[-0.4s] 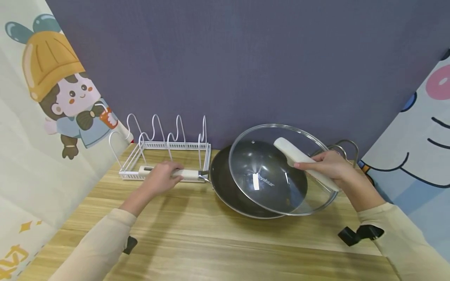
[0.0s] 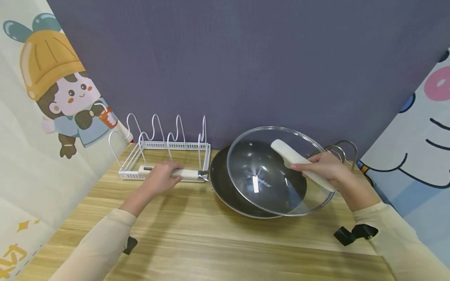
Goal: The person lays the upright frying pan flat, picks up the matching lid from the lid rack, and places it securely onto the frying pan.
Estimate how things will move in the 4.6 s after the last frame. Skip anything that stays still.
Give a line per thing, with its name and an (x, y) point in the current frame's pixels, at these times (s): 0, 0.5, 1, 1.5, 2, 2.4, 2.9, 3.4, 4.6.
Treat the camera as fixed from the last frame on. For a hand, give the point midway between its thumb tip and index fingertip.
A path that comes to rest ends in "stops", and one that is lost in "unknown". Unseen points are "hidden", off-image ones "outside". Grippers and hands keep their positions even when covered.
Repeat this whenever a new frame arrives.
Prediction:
glass lid with white handle: (281, 171) (279, 172) (276, 173) (273, 173) (270, 173) (268, 174) (265, 176) (262, 176) (259, 177)
right hand: (300, 168) (297, 169) (294, 171) (291, 170) (287, 170) (285, 172) (282, 175) (279, 175) (274, 175)

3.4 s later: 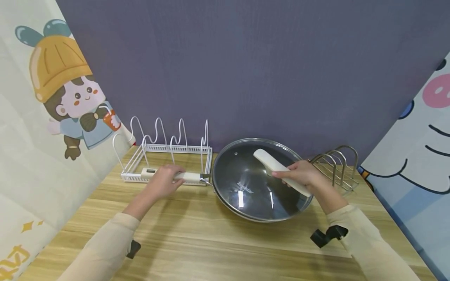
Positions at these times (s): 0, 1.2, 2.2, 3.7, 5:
right hand: (280, 179) (275, 179) (276, 181) (286, 179) (307, 179)

